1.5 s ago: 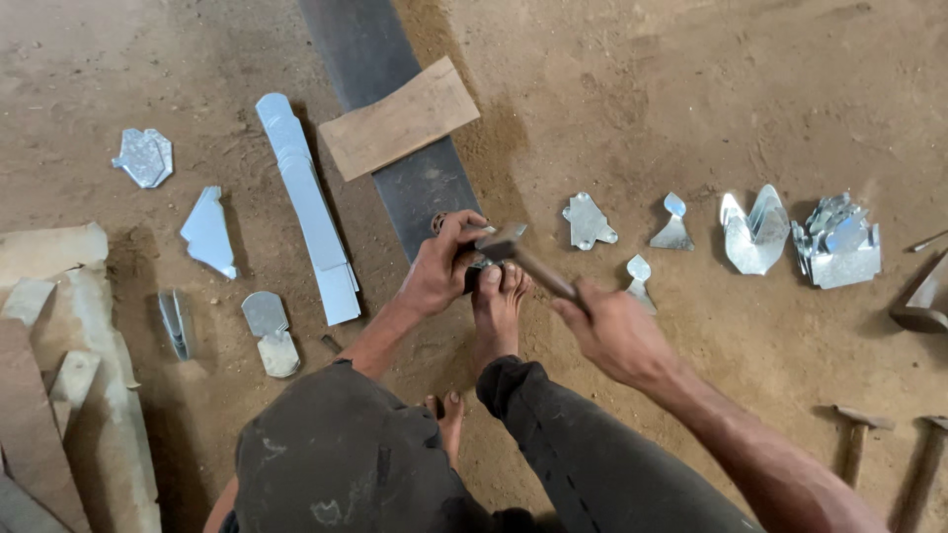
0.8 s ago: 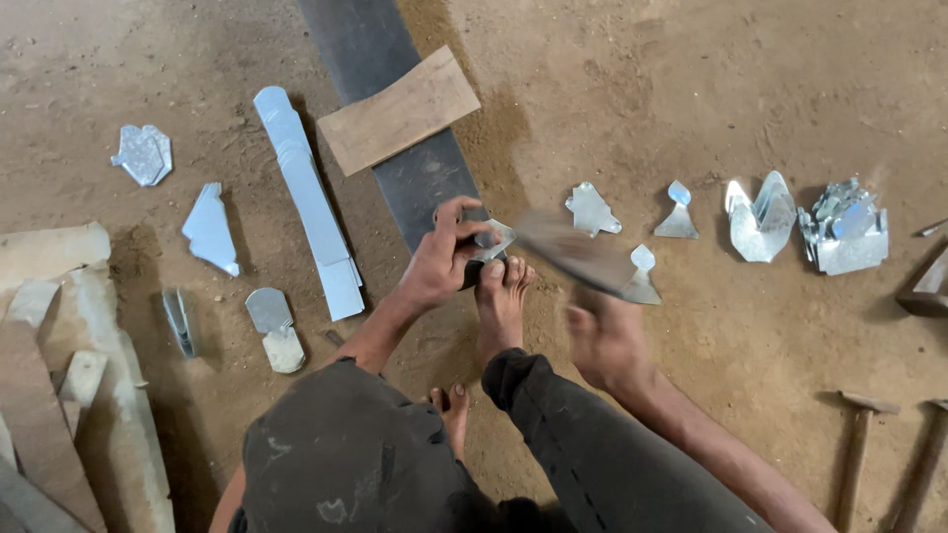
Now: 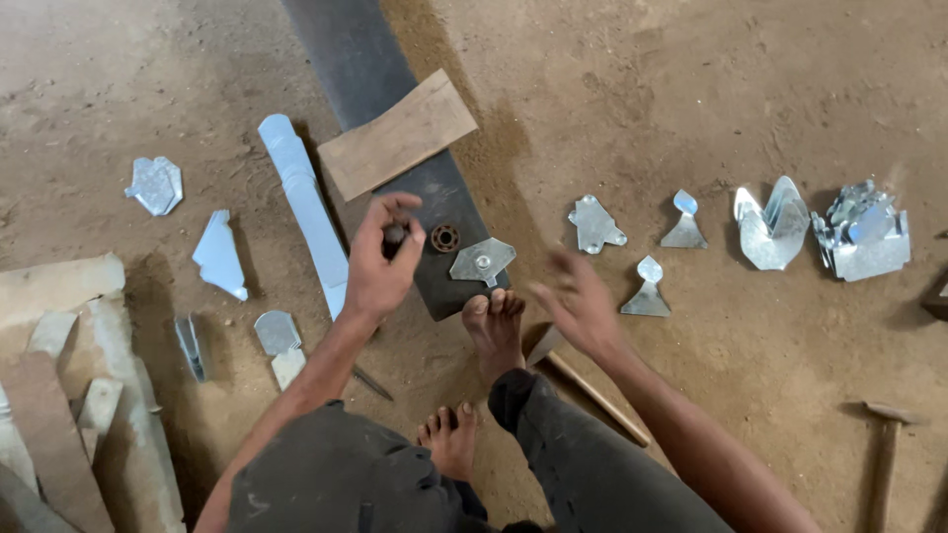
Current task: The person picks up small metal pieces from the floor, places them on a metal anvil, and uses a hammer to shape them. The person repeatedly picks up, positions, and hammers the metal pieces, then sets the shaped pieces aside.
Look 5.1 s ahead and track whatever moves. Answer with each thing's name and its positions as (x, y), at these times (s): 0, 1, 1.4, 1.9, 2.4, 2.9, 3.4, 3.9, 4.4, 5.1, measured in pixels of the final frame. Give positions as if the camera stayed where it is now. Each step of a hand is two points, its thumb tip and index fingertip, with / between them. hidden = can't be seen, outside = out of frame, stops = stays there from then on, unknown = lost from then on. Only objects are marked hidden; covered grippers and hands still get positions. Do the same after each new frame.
short steel punch: (396, 237) (416, 281) (416, 276) (412, 279) (410, 281) hidden hidden hidden (394, 307) (394, 307)
stack of V-shaped metal plates: (770, 231) (770, 231) (770, 231) (759, 232) (741, 254) (486, 270) (466, 248) (446, 236) (440, 225) (448, 224)
round bearing ring: (444, 237) (446, 260) (446, 259) (442, 260) (449, 254) stops
left hand: (418, 232)/(414, 208) (448, 279)/(440, 248) (449, 280)/(442, 246) (444, 279)/(434, 248) (449, 286)/(426, 238) (490, 350)/(476, 241) (485, 319)/(451, 227) (432, 246)/(402, 205) (394, 197)/(395, 198) (443, 254)/(419, 182)
right hand: (537, 293)/(557, 261) (696, 223)/(701, 218) (742, 209)/(752, 205) (758, 215)/(799, 176) (753, 248)/(785, 223) (495, 258)/(499, 222) (472, 234)/(479, 196) (458, 231)/(466, 176) (465, 238)/(476, 201) (755, 300)/(766, 297)

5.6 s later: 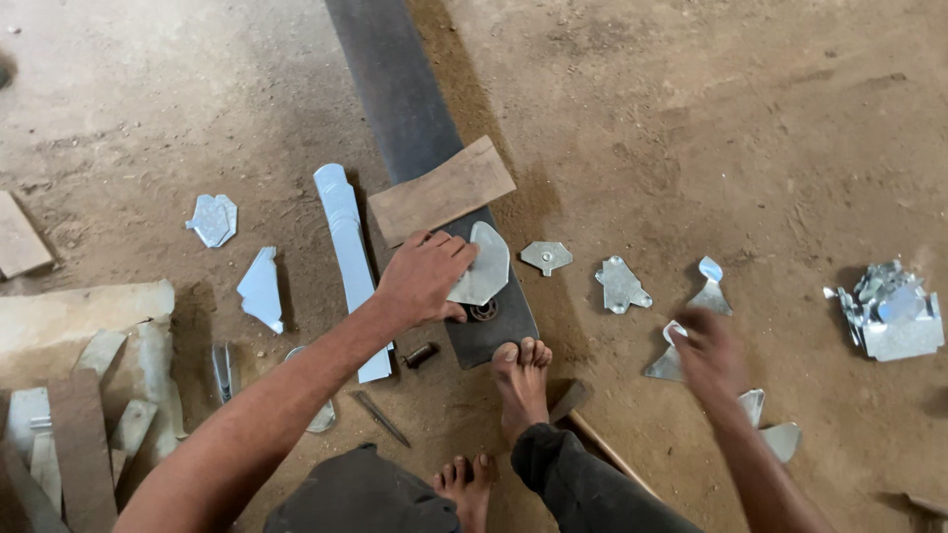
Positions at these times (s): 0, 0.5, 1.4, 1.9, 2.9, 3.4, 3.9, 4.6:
wooden-handled hammer: (592, 434) (592, 434) (592, 434) (592, 434) (614, 396) (481, 201) (604, 378) (597, 425)
stack of V-shaped metal plates: (481, 269) (481, 256) (457, 260) (438, 175) (460, 200) (457, 207) (461, 197) (457, 195)
left hand: (460, 324)/(472, 247) (458, 293)/(473, 223) (473, 291)/(438, 229) (420, 182)/(367, 133) (427, 222)/(457, 165) (427, 222)/(454, 167) (436, 205)/(463, 143) (441, 239)/(452, 160)
right hand: (668, 329)/(679, 313) (488, 241)/(506, 227) (458, 331)/(460, 218) (456, 189)/(454, 176) (617, 431)/(624, 382) (509, 250)/(516, 239) (534, 369)/(537, 344) (501, 175)/(517, 161)

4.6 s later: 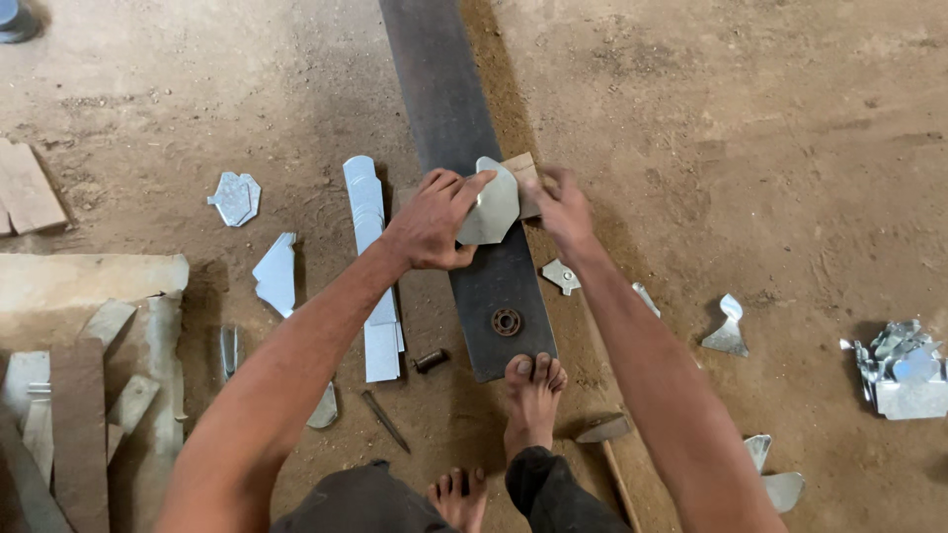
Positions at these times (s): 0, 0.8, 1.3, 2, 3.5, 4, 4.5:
stack of V-shaped metal plates: (489, 207) (520, 272) (523, 302) (517, 328) (525, 300) (513, 296) (512, 294)
thin wooden board: (477, 197) (473, 249) (486, 253) stops
left hand: (466, 250)/(490, 172) (507, 327)/(506, 247) (444, 302)/(439, 224) (474, 336)/(482, 318) (475, 316)/(491, 290) (445, 303)/(443, 274) (422, 374)/(430, 339)
right hand: (533, 191)/(549, 179) (543, 317)/(542, 282) (555, 321)/(564, 318) (549, 331)/(546, 323) (550, 322)/(554, 318) (540, 310)/(549, 320) (538, 309)/(547, 319)

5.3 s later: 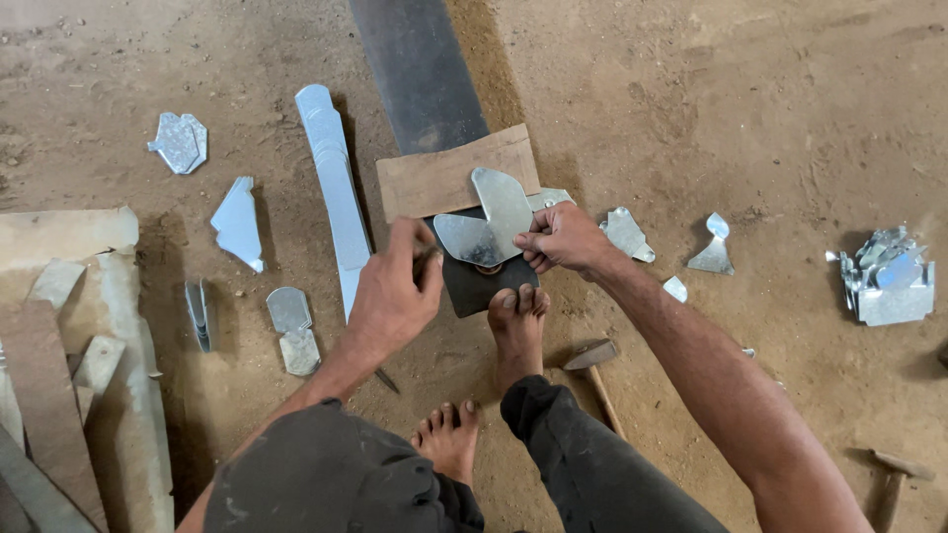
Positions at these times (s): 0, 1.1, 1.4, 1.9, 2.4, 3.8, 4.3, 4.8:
wooden-handled hammer: (600, 388) (600, 388) (600, 388) hidden hidden (563, 258) (614, 290) (614, 237)
short steel punch: (424, 261) (485, 243) (487, 242) (478, 234) (481, 227) (487, 248) (490, 242) (479, 239)
stack of V-shaped metal plates: (490, 227) (497, 209) (497, 206) (496, 200) (496, 197) (500, 198) (503, 211) (503, 210)
left hand: (437, 262)/(425, 243) (482, 254)/(496, 234) (478, 248)/(496, 235) (484, 231)/(498, 210) (487, 226)/(498, 201) (477, 248)/(481, 213) (482, 244)/(477, 213) (478, 247)/(472, 214)
right hand: (515, 238)/(525, 249) (514, 239)/(523, 248) (526, 234)/(530, 242) (511, 250)/(519, 232) (516, 246)/(526, 231) (586, 284)/(606, 292) (584, 297)/(597, 269) (598, 293)/(606, 300)

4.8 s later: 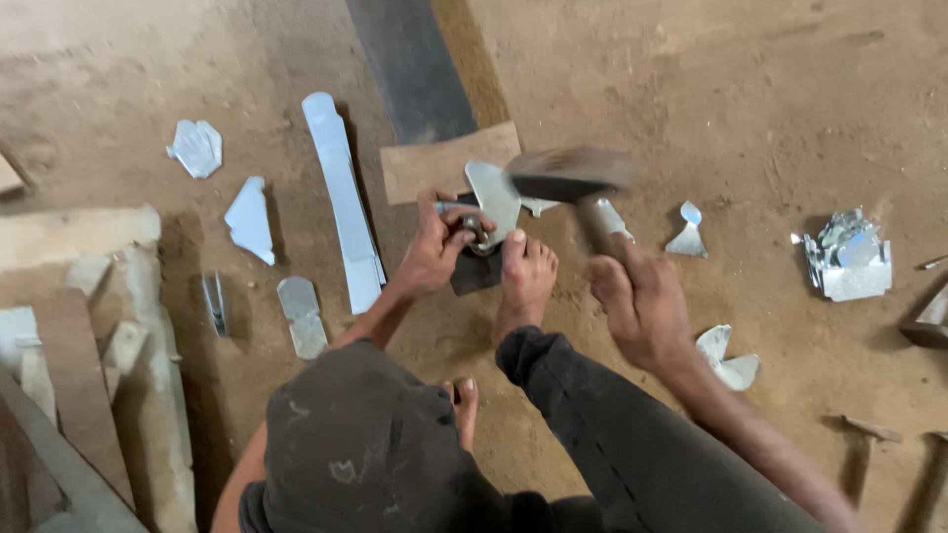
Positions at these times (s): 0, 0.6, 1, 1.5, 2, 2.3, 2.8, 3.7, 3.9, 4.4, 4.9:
wooden-handled hammer: (590, 215) (636, 275) (530, 240) (643, 289) (602, 216) (586, 234) (543, 253) (596, 238) (542, 249) (525, 273) (627, 361)
short steel punch: (471, 227) (478, 230) (479, 232) (481, 235) (474, 223) (472, 221) (472, 222) (472, 223) (474, 229) (457, 208) (444, 219)
left hand: (470, 236)/(464, 205) (474, 236)/(464, 207) (471, 238)/(459, 195) (468, 240)/(463, 195) (472, 237)/(462, 203) (470, 232)/(453, 193) (475, 234)/(468, 203) (472, 233)/(457, 201) (471, 233)/(456, 195) (452, 214)/(426, 186) (448, 227)/(438, 198)
right hand: (578, 268)/(587, 277) (591, 276)/(588, 268) (570, 287)/(590, 292) (575, 296)/(595, 308) (613, 283)/(618, 297) (617, 278)/(626, 300) (591, 286)/(597, 290) (612, 301)/(610, 312) (581, 306)/(595, 313) (561, 311)/(579, 318) (511, 291)/(516, 261)

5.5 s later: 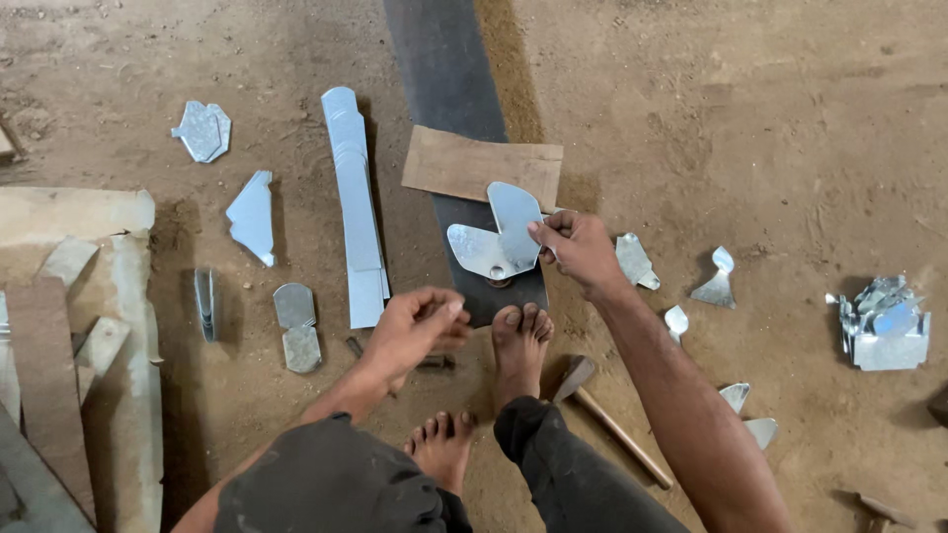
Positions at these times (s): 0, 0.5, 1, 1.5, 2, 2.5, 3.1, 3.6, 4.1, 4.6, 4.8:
stack of V-shaped metal plates: (502, 241) (522, 258) (511, 260) (514, 258) (504, 240) (504, 241) (515, 235) (469, 234) (498, 226) (502, 243) (501, 243)
left hand: (454, 307)/(460, 304) (480, 259)/(482, 249) (474, 264)/(479, 249) (478, 267)/(477, 248) (439, 276)/(425, 264) (441, 330)/(428, 296) (475, 235)/(473, 222) (428, 238)/(426, 233) (468, 224)/(459, 202) (437, 373)/(430, 344) (426, 375)/(438, 348)
right hand: (532, 225)/(534, 233) (535, 272)/(545, 259) (541, 278)/(548, 267) (541, 275)/(557, 284) (538, 262)/(545, 275) (540, 264)/(545, 276) (536, 240)/(537, 231) (528, 236)/(518, 227) (535, 249)/(542, 258) (539, 268)/(543, 282) (538, 269)/(544, 284)

